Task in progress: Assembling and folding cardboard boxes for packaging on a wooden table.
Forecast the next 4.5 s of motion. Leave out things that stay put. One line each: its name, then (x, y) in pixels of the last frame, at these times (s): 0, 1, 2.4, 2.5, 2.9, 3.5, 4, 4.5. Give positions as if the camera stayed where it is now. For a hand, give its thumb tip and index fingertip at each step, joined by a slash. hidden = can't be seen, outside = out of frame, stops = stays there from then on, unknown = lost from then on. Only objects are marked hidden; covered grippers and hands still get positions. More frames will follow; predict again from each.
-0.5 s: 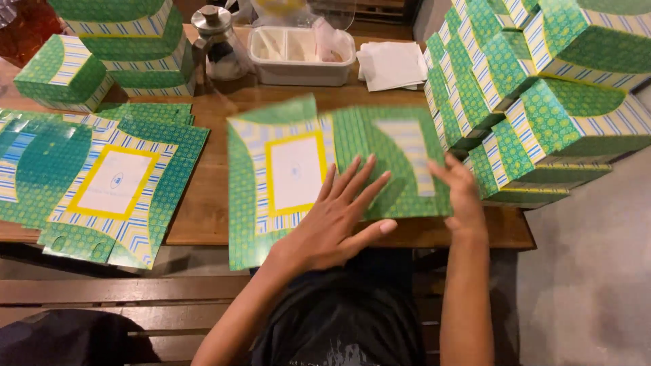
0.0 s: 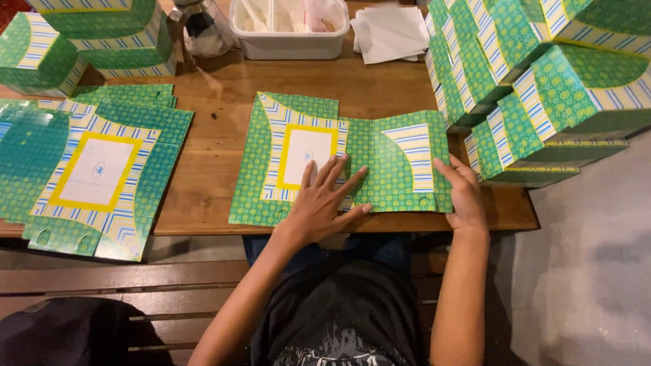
flat green patterned cardboard box blank: (341, 163) (310, 172) (305, 178) stops
left hand: (371, 209)/(365, 168) (285, 158)/(275, 118) (351, 191)/(354, 161) stops
right hand: (443, 159)/(437, 150) (357, 183)/(350, 164) (349, 181)/(356, 157) (349, 172)/(354, 150) (345, 150)/(354, 125) (357, 221)/(362, 188) (361, 185)/(361, 159) (358, 149)/(360, 127)

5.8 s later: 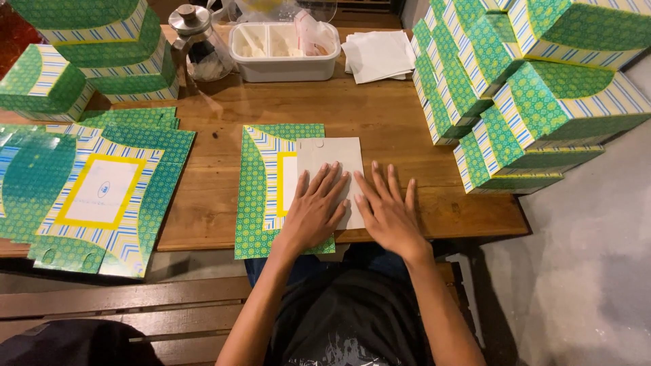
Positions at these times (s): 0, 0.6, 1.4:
flat green patterned cardboard box blank: (301, 188) (299, 186) (319, 179)
left hand: (347, 203)/(349, 175) (336, 188)/(298, 155) (341, 160)/(343, 113)
right hand: (355, 195)/(354, 171) (355, 186)/(355, 165) (385, 229)/(393, 198)

